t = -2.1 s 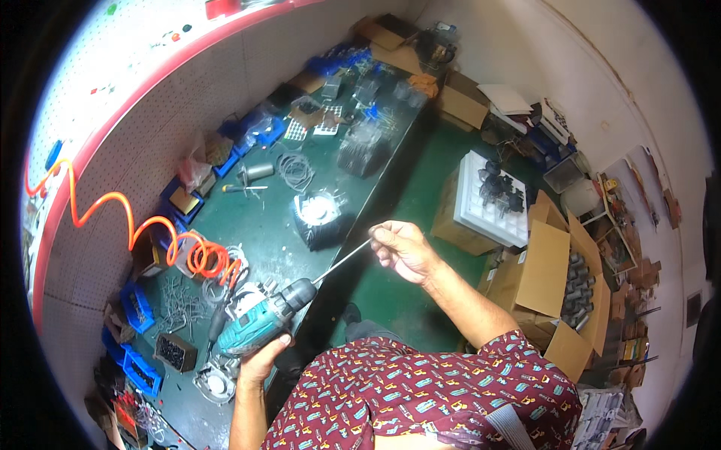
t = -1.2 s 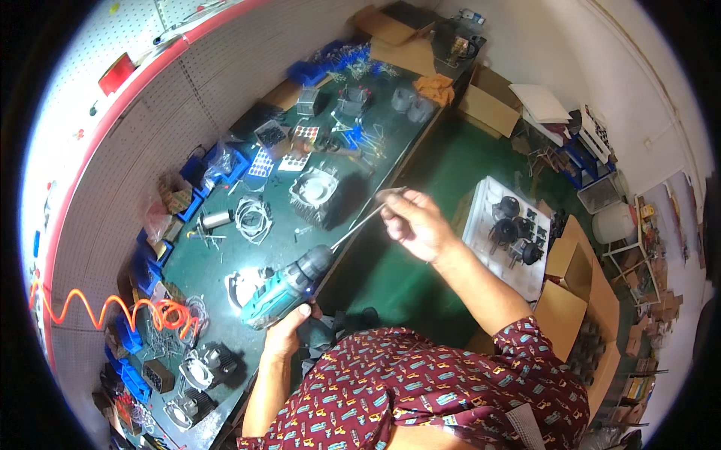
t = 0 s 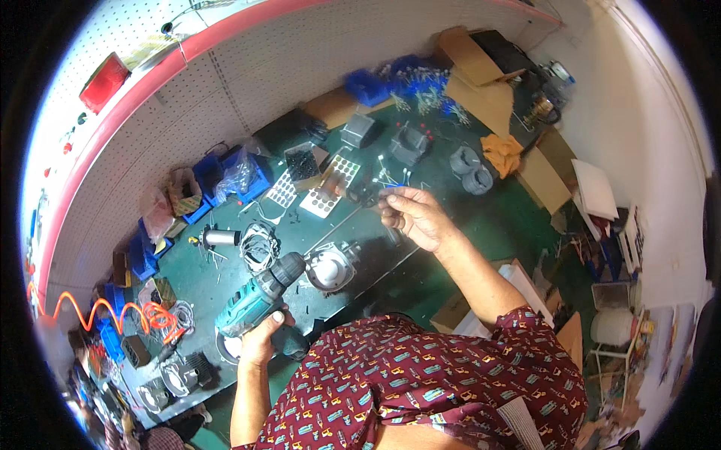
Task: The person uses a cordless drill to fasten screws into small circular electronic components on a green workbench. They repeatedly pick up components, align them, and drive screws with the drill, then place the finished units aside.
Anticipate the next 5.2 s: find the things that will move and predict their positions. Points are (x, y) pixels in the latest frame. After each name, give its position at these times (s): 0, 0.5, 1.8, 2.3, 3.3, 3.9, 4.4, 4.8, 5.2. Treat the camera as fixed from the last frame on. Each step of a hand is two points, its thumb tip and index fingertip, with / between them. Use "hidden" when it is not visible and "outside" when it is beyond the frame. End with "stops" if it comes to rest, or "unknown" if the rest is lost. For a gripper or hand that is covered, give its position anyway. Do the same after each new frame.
teal cordless drill with long bit: (257, 300) (278, 316) (256, 389) (252, 383) (248, 374) (249, 375) (250, 375) (260, 379) (252, 374)
left hand: (281, 316)/(281, 304) (304, 326)/(301, 316) (277, 394)/(274, 385) (273, 389)/(273, 381) (270, 380)/(270, 368) (272, 380)/(270, 367) (273, 380)/(270, 367) (283, 380)/(269, 368) (278, 377)/(268, 364)
right hand: (395, 199)/(384, 194) (373, 188)/(363, 187) (298, 269)/(296, 269) (287, 260)/(283, 263) (284, 250)/(280, 253) (286, 252)/(279, 251) (288, 252)/(282, 251) (289, 254)/(287, 255) (293, 249)/(277, 256)

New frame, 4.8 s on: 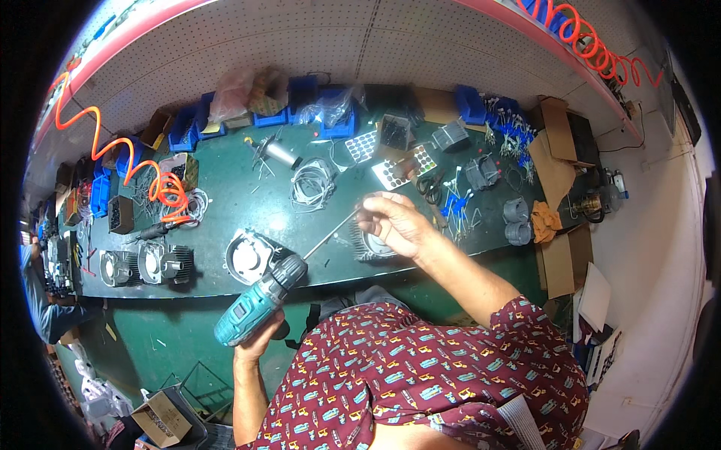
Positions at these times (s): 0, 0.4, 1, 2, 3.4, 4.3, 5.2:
right hand: (370, 201)/(366, 201) (379, 197)/(359, 196) (383, 191)/(368, 192) (381, 202)/(374, 195) (387, 214)/(383, 219) (391, 216)/(387, 219) (395, 219)/(385, 214)

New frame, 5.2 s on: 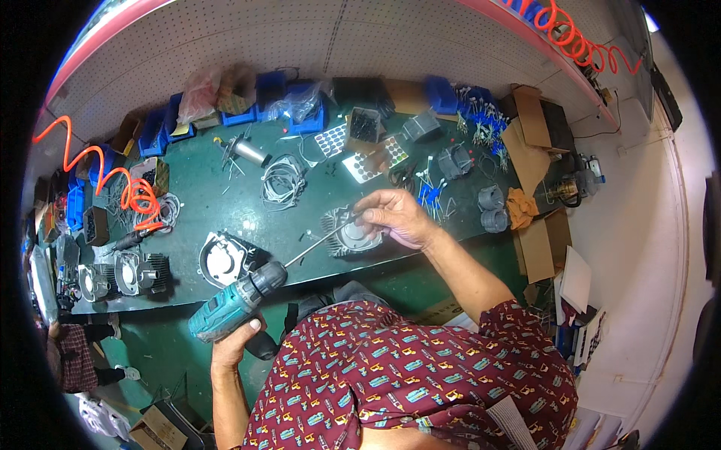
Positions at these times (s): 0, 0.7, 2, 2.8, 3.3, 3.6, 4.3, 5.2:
teal cordless drill with long bit: (233, 306) (237, 306) (276, 334) (268, 326) (265, 325) (268, 326) (294, 284) (321, 309)
left hand: (257, 325)/(253, 309) (259, 324)/(258, 309) (307, 346)/(296, 333) (301, 339)/(291, 325) (296, 338)/(289, 328) (296, 337)/(282, 324) (311, 305)/(311, 272) (328, 326)/(314, 309)
right hand: (367, 213)/(356, 208) (369, 218)/(361, 219) (369, 221)/(353, 219) (370, 201)/(358, 206) (362, 212)/(351, 214) (355, 235)/(339, 235) (346, 242)/(338, 243) (334, 225)/(328, 220)

